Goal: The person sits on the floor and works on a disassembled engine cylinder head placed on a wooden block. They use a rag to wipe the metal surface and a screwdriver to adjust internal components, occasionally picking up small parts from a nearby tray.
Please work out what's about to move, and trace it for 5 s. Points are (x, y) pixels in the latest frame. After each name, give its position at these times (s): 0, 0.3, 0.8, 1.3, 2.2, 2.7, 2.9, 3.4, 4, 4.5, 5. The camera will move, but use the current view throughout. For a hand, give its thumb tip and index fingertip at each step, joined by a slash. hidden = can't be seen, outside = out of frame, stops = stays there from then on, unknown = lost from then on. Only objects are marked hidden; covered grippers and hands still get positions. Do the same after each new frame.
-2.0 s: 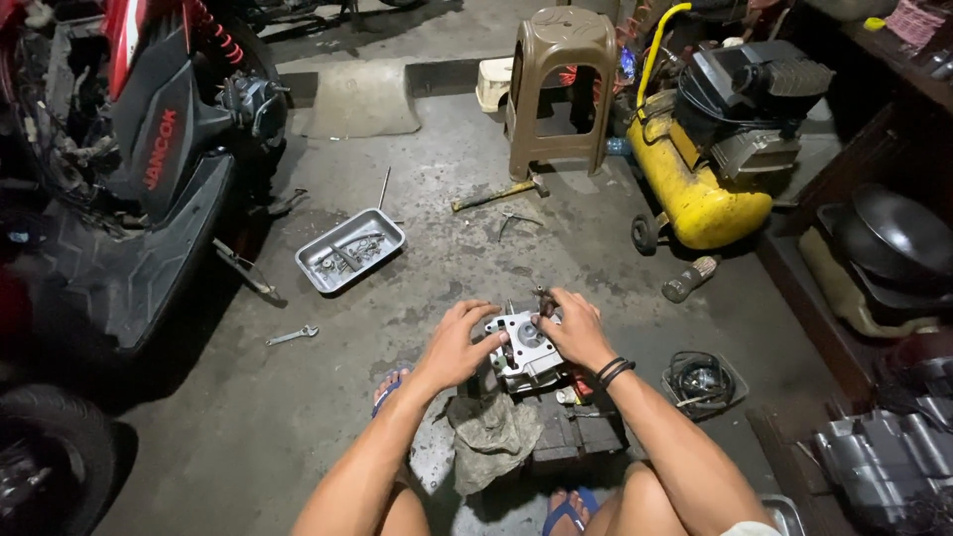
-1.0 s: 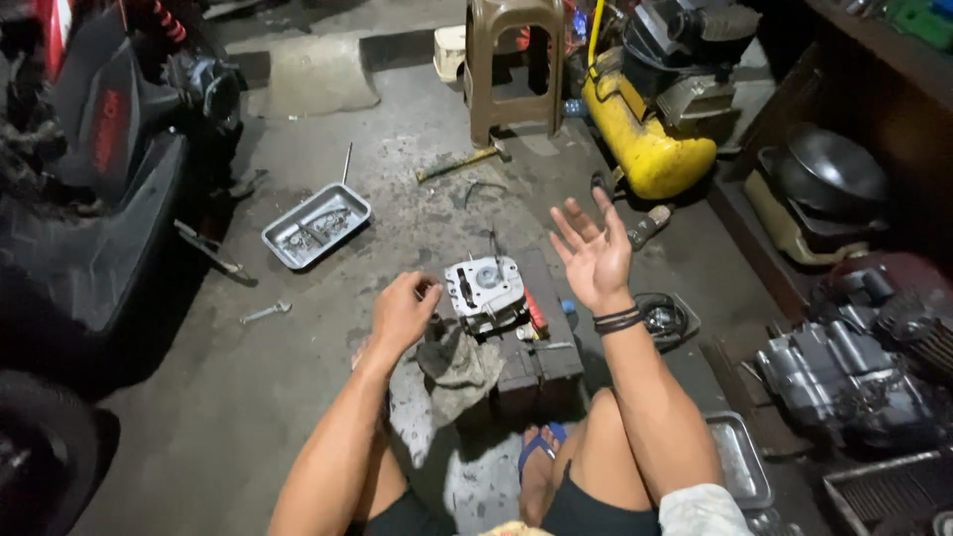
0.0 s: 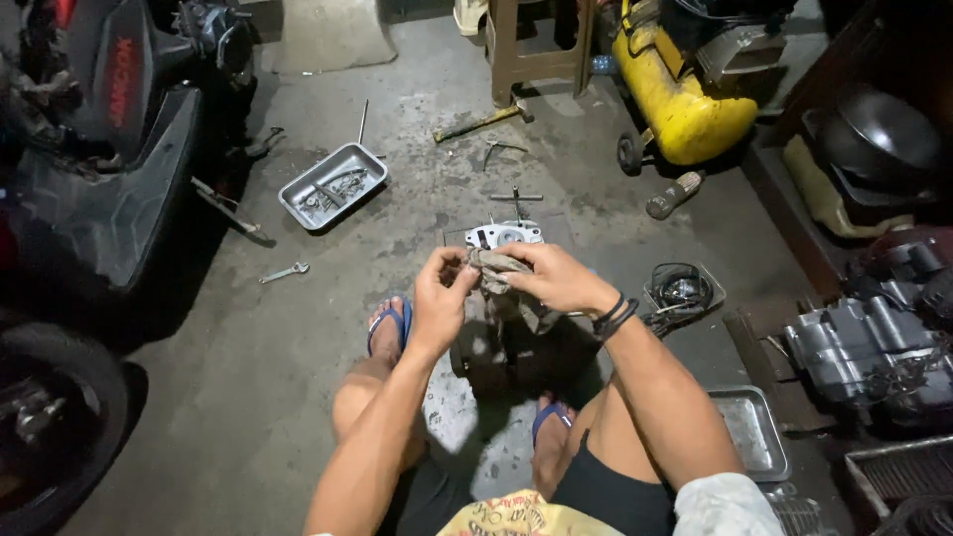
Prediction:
dirty grey rag: (503, 280) (510, 282) (470, 229) (433, 256) (439, 234) (442, 237) (462, 229) (459, 257) (472, 271) (453, 261) (432, 230)
left hand: (469, 268)/(469, 261) (462, 258)/(472, 256) (482, 279)/(471, 249) (412, 246)/(408, 209) (412, 260)/(398, 218) (417, 259)/(442, 244) (449, 267)/(457, 246) (456, 295)/(471, 286) (459, 281)/(460, 297) (479, 277)/(474, 269) (440, 254)/(426, 263)
right hand: (507, 278)/(490, 263) (493, 274)/(497, 268) (487, 246)/(492, 259) (450, 308)/(435, 304) (446, 270)/(440, 258) (465, 273)/(450, 262) (486, 254)/(469, 216) (467, 263)/(450, 229) (462, 257)/(459, 224) (466, 258)/(441, 219) (517, 273)/(467, 214)

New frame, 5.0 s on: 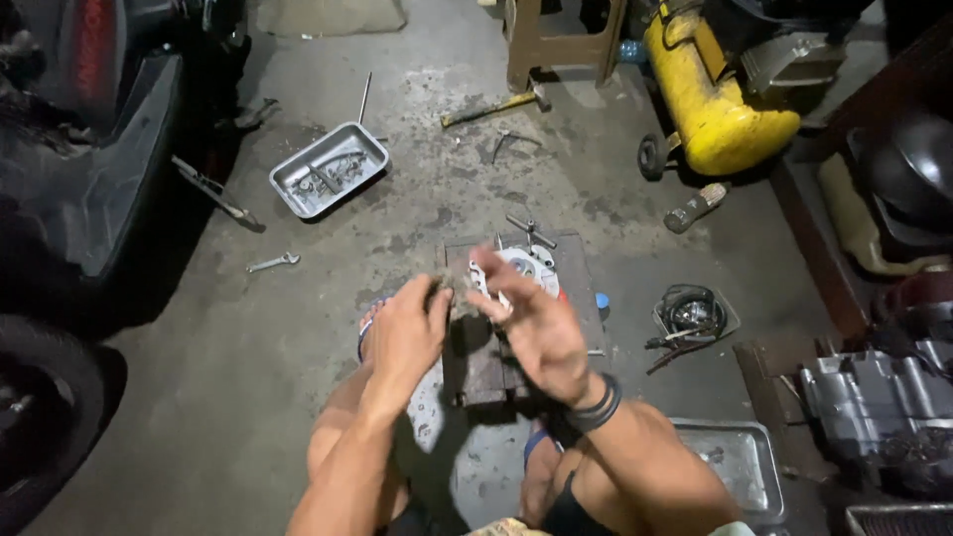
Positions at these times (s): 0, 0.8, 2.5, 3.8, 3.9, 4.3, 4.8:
dirty grey rag: (444, 295) (369, 271) (574, 378) (503, 292) (492, 295) (496, 295) (500, 301)
metal T-handle wrench: (530, 235) (530, 235) (699, 192) (592, 279) (578, 263) (558, 301) (508, 278)
left hand: (449, 295)/(433, 302) (335, 259)/(339, 257) (589, 375)/(585, 359) (475, 272)/(471, 252) (464, 274)/(461, 254) (474, 269)/(469, 246) (485, 282)/(477, 252)
right hand: (545, 363)/(486, 277) (499, 352)/(440, 311) (745, 185)/(702, 189) (561, 283)/(558, 253) (568, 337)/(571, 245) (554, 306)/(546, 274) (536, 304)/(530, 288)

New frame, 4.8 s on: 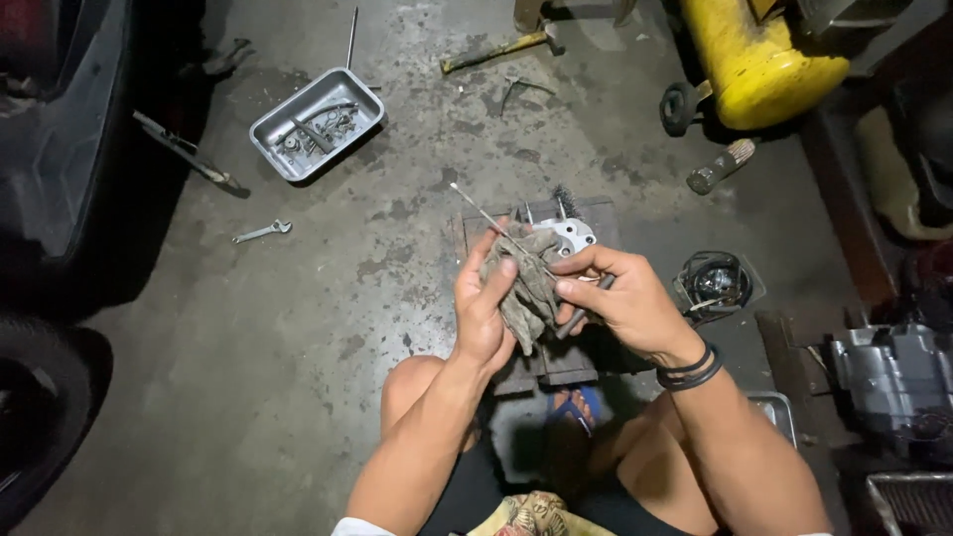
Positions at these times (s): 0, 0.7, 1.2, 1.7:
dirty grey rag: (524, 283) (461, 264) (446, 257) (524, 282)
metal T-handle wrench: (533, 256) (509, 279) (505, 275) (522, 244)
left hand: (509, 262)/(497, 226) (455, 241)/(432, 218) (424, 221)/(402, 208) (517, 270)/(498, 231)
right hand: (565, 287)/(557, 268) (546, 302)/(539, 288) (553, 304)/(544, 288) (562, 283)/(553, 267)

